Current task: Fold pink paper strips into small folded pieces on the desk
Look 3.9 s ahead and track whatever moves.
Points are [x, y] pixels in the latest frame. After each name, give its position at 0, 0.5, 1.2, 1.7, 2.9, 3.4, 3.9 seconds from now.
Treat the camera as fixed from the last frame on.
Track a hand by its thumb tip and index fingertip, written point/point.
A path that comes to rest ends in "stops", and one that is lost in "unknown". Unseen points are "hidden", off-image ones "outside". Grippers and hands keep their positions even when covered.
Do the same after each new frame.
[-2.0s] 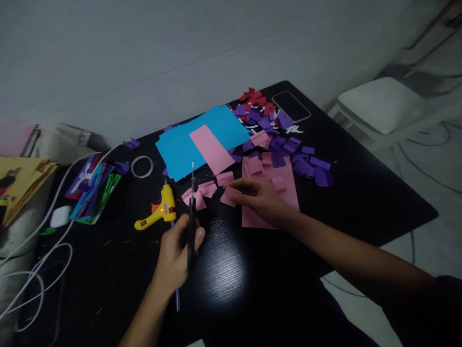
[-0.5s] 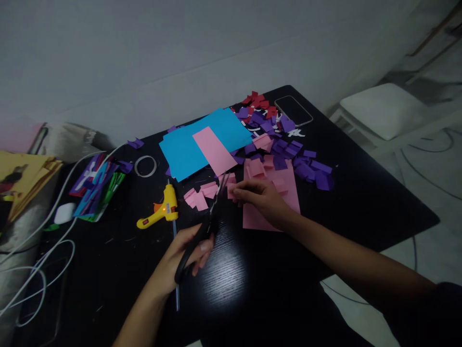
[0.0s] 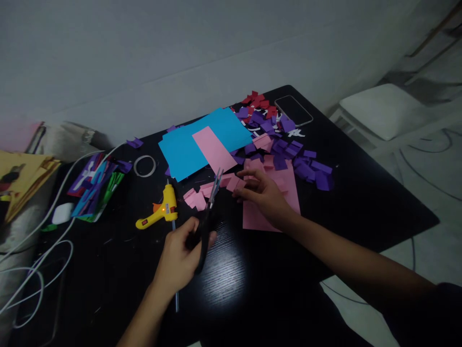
black-handled scissors: [210, 207] [215, 210] stops
right hand: [234, 190]/[236, 176] [237, 190]/[239, 188] [236, 191]/[233, 186] stops

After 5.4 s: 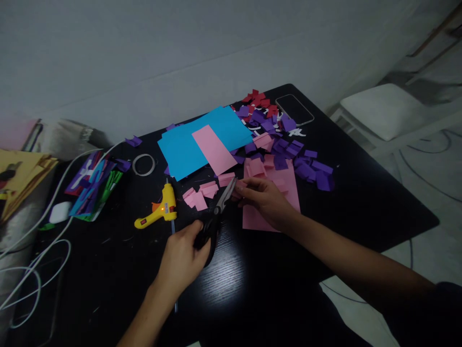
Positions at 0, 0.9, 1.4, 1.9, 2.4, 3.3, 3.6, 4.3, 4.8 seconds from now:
black-handled scissors: [217, 211] [209, 204] [211, 213] [210, 228] stops
small folded pink paper piece: [237, 190] [234, 192] [226, 213] [224, 220] [219, 226] [217, 221] [221, 218] [226, 209] [229, 206]
yellow hot glue gun: [164, 205] [164, 205] [164, 205] [164, 205] [164, 205] [164, 205] [164, 205] [160, 200] [175, 212]
left hand: [209, 234]/[202, 245] [209, 225]/[202, 235] [210, 224]/[204, 216] [208, 226]/[210, 221] [216, 229]/[214, 238] [216, 223]/[212, 234] [175, 214]/[181, 209] [163, 210]/[159, 198] [183, 215]/[184, 210]
right hand: [234, 186]/[231, 189] [233, 192]/[233, 186] [224, 218]/[229, 207] [222, 223]/[225, 214] [221, 227]/[222, 214] [222, 222]/[219, 208] [221, 215]/[221, 210] [226, 209]/[229, 207] [222, 214]/[234, 206]

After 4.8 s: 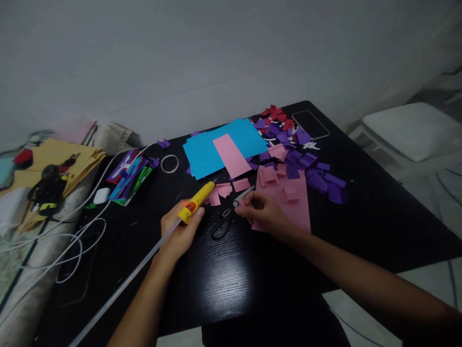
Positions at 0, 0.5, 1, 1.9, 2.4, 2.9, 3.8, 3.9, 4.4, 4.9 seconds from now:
yellow hot glue gun: [195, 203] [197, 210] [203, 214] [204, 213] [205, 213] [199, 214] [207, 217] [206, 217] [178, 195] [184, 199]
left hand: [200, 208]/[201, 204] [203, 215]/[204, 218] [206, 218]/[204, 220] [207, 217]/[208, 218] [208, 217]/[205, 222] [203, 218]/[196, 227] [211, 222]/[200, 231] [211, 220]/[202, 229] [183, 201]/[180, 196] [180, 210]/[179, 199]
right hand: [235, 211]/[246, 206] [237, 213]/[242, 207] [237, 211]/[242, 206] [235, 210]/[240, 206] [235, 210]/[240, 206] [239, 204]/[241, 199] [239, 204]/[240, 199] [240, 203]/[241, 198] [238, 207]/[241, 200] [237, 206]/[241, 204]

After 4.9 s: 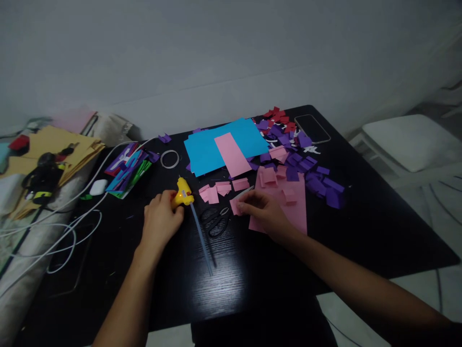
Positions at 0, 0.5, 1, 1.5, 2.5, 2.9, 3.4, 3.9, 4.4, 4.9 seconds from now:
small folded pink paper piece: [237, 205] [231, 219] [227, 213] [226, 213] [226, 215] [225, 216] [225, 216] [225, 215] [223, 213] [219, 210]
left hand: [178, 206]/[177, 194] [218, 217]/[220, 210] [220, 214]/[219, 221] [223, 217]/[218, 228] [226, 219]/[220, 229] [225, 219]/[220, 230] [225, 221]/[221, 229] [226, 219]/[223, 228] [222, 216]/[216, 228] [220, 214]/[212, 225]
right hand: [236, 205]/[239, 203] [229, 221]/[232, 207] [227, 222]/[231, 207] [228, 220]/[232, 210] [229, 218]/[230, 221] [229, 219]/[229, 221] [229, 218]/[230, 221] [230, 217]/[231, 220] [236, 204]/[235, 204] [238, 202]/[237, 205]

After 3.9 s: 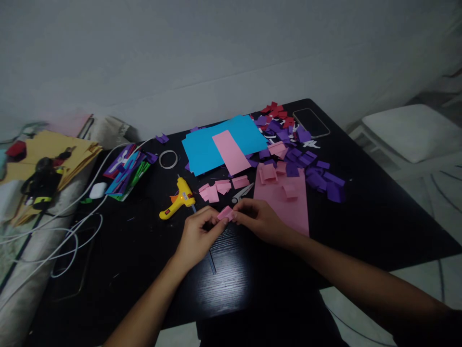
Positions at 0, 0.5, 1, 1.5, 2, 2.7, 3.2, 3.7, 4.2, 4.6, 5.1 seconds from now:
small folded pink paper piece: [225, 214] [223, 211] [219, 209] [213, 205] [215, 206] [216, 207] [215, 207] [201, 198] [208, 202] [221, 210] [225, 214]
left hand: [226, 218]/[224, 226] [223, 215]/[217, 226] [220, 213]/[213, 224] [215, 208]/[210, 219] [215, 210]/[211, 219] [217, 211]/[213, 220] [216, 211]/[213, 219] [205, 201]/[202, 211] [211, 206]/[208, 214] [222, 214]/[218, 223] [229, 220]/[225, 227]
right hand: [231, 215]/[232, 219] [236, 202]/[235, 202] [238, 200]/[237, 203] [234, 214]/[232, 202] [234, 212]/[234, 213] [232, 218]/[229, 215] [233, 209]/[229, 209] [228, 255]/[226, 253] [228, 222]/[232, 233] [232, 216]/[235, 210] [230, 215]/[233, 217]

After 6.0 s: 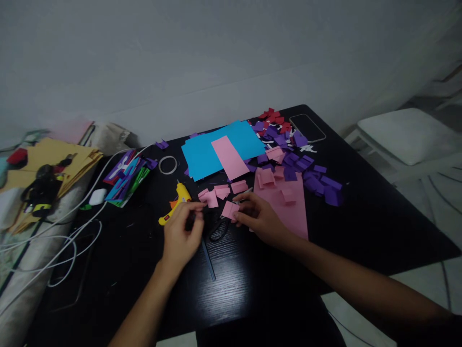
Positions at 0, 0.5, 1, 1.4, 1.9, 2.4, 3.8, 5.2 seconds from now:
small folded pink paper piece: [230, 211] [235, 207] [239, 205] [237, 204] [237, 205] [235, 205] [236, 200] [230, 218]
yellow hot glue gun: [180, 198] [182, 200] [194, 202] [191, 212] [197, 214] [200, 214] [206, 218] [181, 200]
left hand: [200, 214]/[205, 206] [178, 211]/[175, 201] [190, 214]/[189, 200] [195, 219]/[199, 217] [199, 220]/[200, 224] [200, 220]/[199, 225] [207, 224]/[203, 229] [210, 218]/[213, 211]
right hand: [233, 215]/[234, 204] [240, 211]/[240, 212] [234, 212]/[247, 210] [237, 207]/[241, 206] [236, 208]/[238, 204] [236, 210]/[237, 205] [238, 204]/[236, 198] [229, 223]/[231, 217]

